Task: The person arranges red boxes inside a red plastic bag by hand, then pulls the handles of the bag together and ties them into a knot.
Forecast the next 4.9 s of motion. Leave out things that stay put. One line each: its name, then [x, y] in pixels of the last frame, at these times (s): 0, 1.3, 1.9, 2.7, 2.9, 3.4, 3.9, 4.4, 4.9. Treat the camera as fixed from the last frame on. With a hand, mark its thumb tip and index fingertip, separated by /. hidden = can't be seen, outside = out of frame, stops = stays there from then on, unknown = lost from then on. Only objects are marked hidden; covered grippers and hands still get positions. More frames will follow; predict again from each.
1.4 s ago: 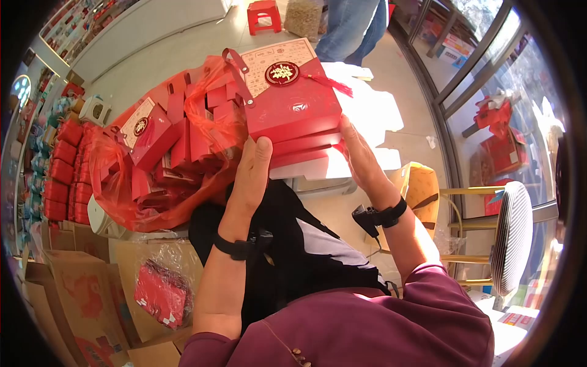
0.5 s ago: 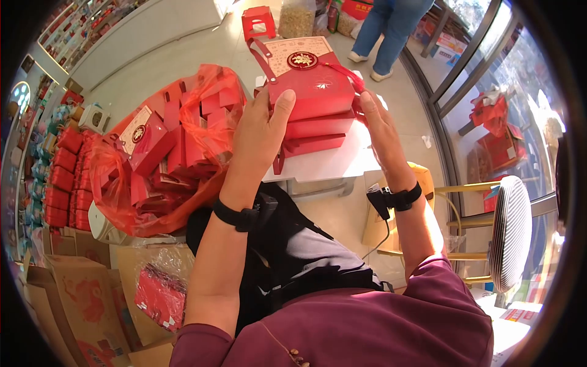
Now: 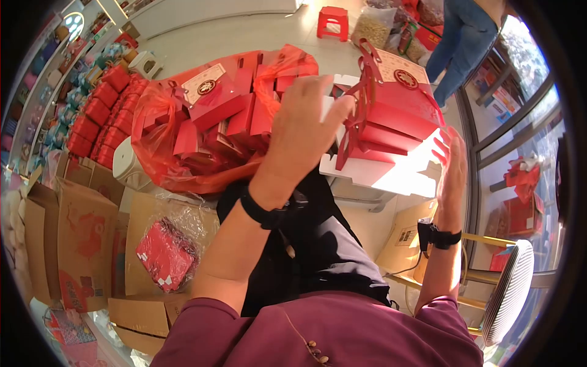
red gift box with emblem and ribbon handles: [211, 95] [298, 54] [413, 74] stops
red gift box with gold top: hidden hidden [190, 137] [190, 137] [190, 137] [193, 137] [190, 136] [154, 141] [171, 142]
left hand: [347, 100]/[325, 78] [251, 44]/[263, 48] [336, 68]/[338, 79] [193, 150]/[189, 146] [197, 152]/[189, 148] [201, 156]/[184, 138] [186, 147]/[182, 145] [147, 156]/[148, 160] [175, 161]/[173, 159]
right hand: [457, 139]/[448, 128] [455, 124]/[448, 110] [464, 115]/[464, 96] [222, 150]/[220, 135] [205, 148]/[199, 131] [203, 160]/[196, 139] [199, 156]/[196, 138] [194, 153]/[197, 135] [182, 160]/[172, 138]

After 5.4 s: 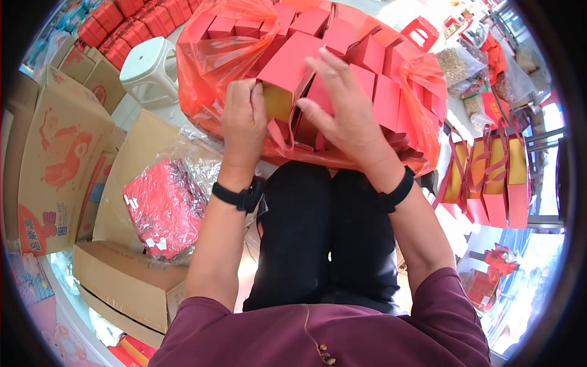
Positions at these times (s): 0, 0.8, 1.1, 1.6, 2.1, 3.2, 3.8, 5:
red gift box with gold top: [289, 72] [295, 71] [300, 79] [295, 85] [288, 90] [284, 89] [285, 88] [280, 77]
left hand: [259, 88]/[256, 86] [269, 93]/[266, 85] [277, 103]/[275, 96] [273, 112]/[272, 110] [263, 130]/[256, 122] [273, 135]/[267, 133] [267, 121]/[264, 124] [252, 119]/[253, 118]
right hand: [304, 103]/[313, 61] [298, 113]/[310, 60] [292, 111]/[294, 70] [305, 102]/[300, 76] [307, 100]/[308, 91] [312, 98]/[309, 94] [317, 95]/[314, 89] [450, 166]/[448, 159]

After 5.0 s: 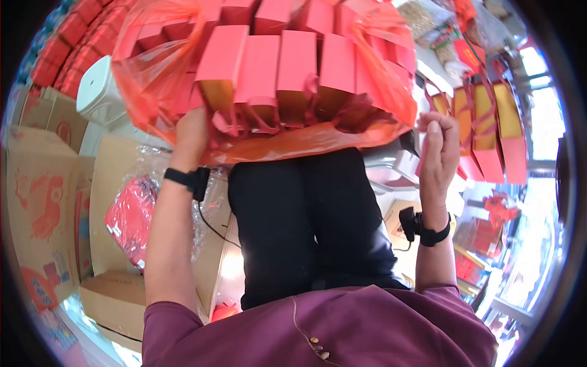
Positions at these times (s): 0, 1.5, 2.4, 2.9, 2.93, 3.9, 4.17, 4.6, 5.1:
red gift box with gold top: [221, 64] [238, 58] [248, 45] stops
large red plastic bag: [266, 78] [266, 78] [266, 78] [266, 78] [266, 78] [249, 60] [262, 59] [257, 57] [262, 52]
left hand: [203, 116]/[204, 114] [235, 85]/[228, 67] [222, 75]/[225, 56] [212, 72]/[210, 63] [211, 73]/[206, 63] [170, 67]/[172, 66] [193, 77]/[197, 89] [137, 62]/[139, 72] [152, 56]/[147, 65]
right hand: [430, 126]/[426, 118] [322, 106]/[321, 67] [248, 75]/[250, 49] [253, 67]/[252, 51] [253, 67]/[251, 52] [248, 71]/[253, 54] [246, 79]/[254, 56] [248, 80]/[254, 56] [246, 85]/[253, 61]

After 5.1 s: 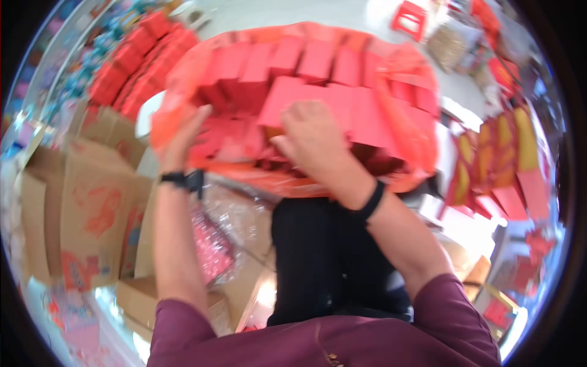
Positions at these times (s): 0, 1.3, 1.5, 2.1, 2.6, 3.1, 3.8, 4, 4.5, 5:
red gift box with emblem and ribbon handles: [530, 161] [545, 135] [345, 64] [201, 133] [189, 127] [187, 123] [186, 116] stops
left hand: [205, 108]/[201, 112] [529, 93]/[520, 109] [234, 73]/[264, 64] [172, 150]/[176, 153] [161, 139]/[164, 142] [179, 126]/[176, 135] [237, 157]/[223, 154] [227, 163]/[221, 162] [256, 161]/[242, 165] [450, 123]/[433, 79]

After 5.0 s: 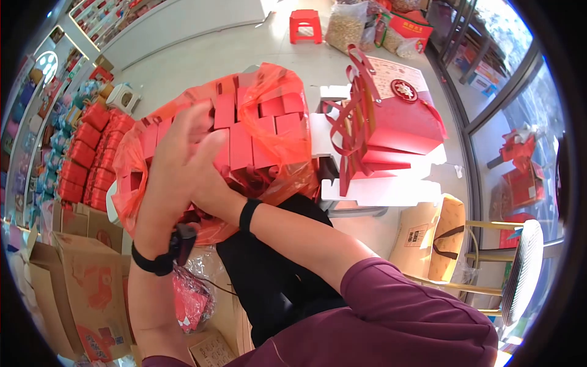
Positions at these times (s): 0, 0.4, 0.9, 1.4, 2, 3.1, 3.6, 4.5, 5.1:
red gift box with emblem and ribbon handles: [400, 106] [400, 107] [298, 68] [135, 202] [137, 183] [156, 179] [143, 194] [153, 186] [153, 186]
red gift box with emblem and ribbon handles: [385, 158] [385, 158] [385, 158] [385, 158] [385, 158] [385, 158] [385, 158] [385, 158] [389, 116]
left hand: [220, 134]/[211, 110] [391, 118]/[365, 125] [249, 108]/[238, 125] [149, 233]/[145, 239] [159, 207]/[154, 211] [165, 190]/[150, 180] [142, 195]/[128, 189] [312, 141]/[306, 140] [372, 135]/[358, 144]
right hand: [186, 194]/[182, 175] [186, 193]/[184, 177] [191, 174]/[187, 163] [188, 193]/[184, 177] [188, 194]/[183, 177] [189, 194]/[184, 178] [189, 194]/[185, 177] [179, 194]/[177, 177] [187, 195]/[186, 179]

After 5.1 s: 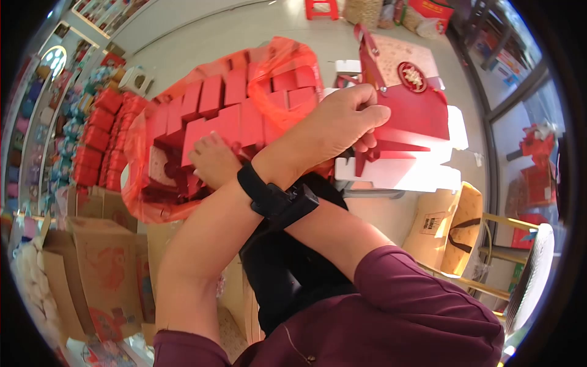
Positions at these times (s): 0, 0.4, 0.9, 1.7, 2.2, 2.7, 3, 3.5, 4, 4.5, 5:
red gift box with emblem and ribbon handles: [408, 92] [118, 132] [163, 162] [168, 156] [166, 152] [166, 161] [166, 161] hidden hidden hidden hidden
red gift box with emblem and ribbon handles: [394, 147] [394, 147] [394, 147] [394, 147] [394, 147] [397, 116] [395, 116] [173, 126] [144, 169] [132, 168] [140, 172]
left hand: [390, 111]/[374, 120] [144, 174]/[147, 188] [184, 190]/[182, 196] [168, 159]/[149, 156] [171, 139]/[155, 129] [376, 108]/[363, 124] [380, 111]/[378, 113] [131, 133]/[140, 116] [125, 180]/[118, 179] [157, 180]/[150, 183] [158, 183]/[149, 183]
right hand: [197, 173]/[195, 156] [197, 173]/[193, 156] [198, 173]/[193, 155] [198, 172]/[194, 156] [197, 173]/[195, 158] [193, 165]/[193, 157] [197, 172]/[194, 155] [196, 170]/[190, 155] [198, 172]/[192, 156] [196, 173]/[183, 150] [196, 173]/[190, 160]

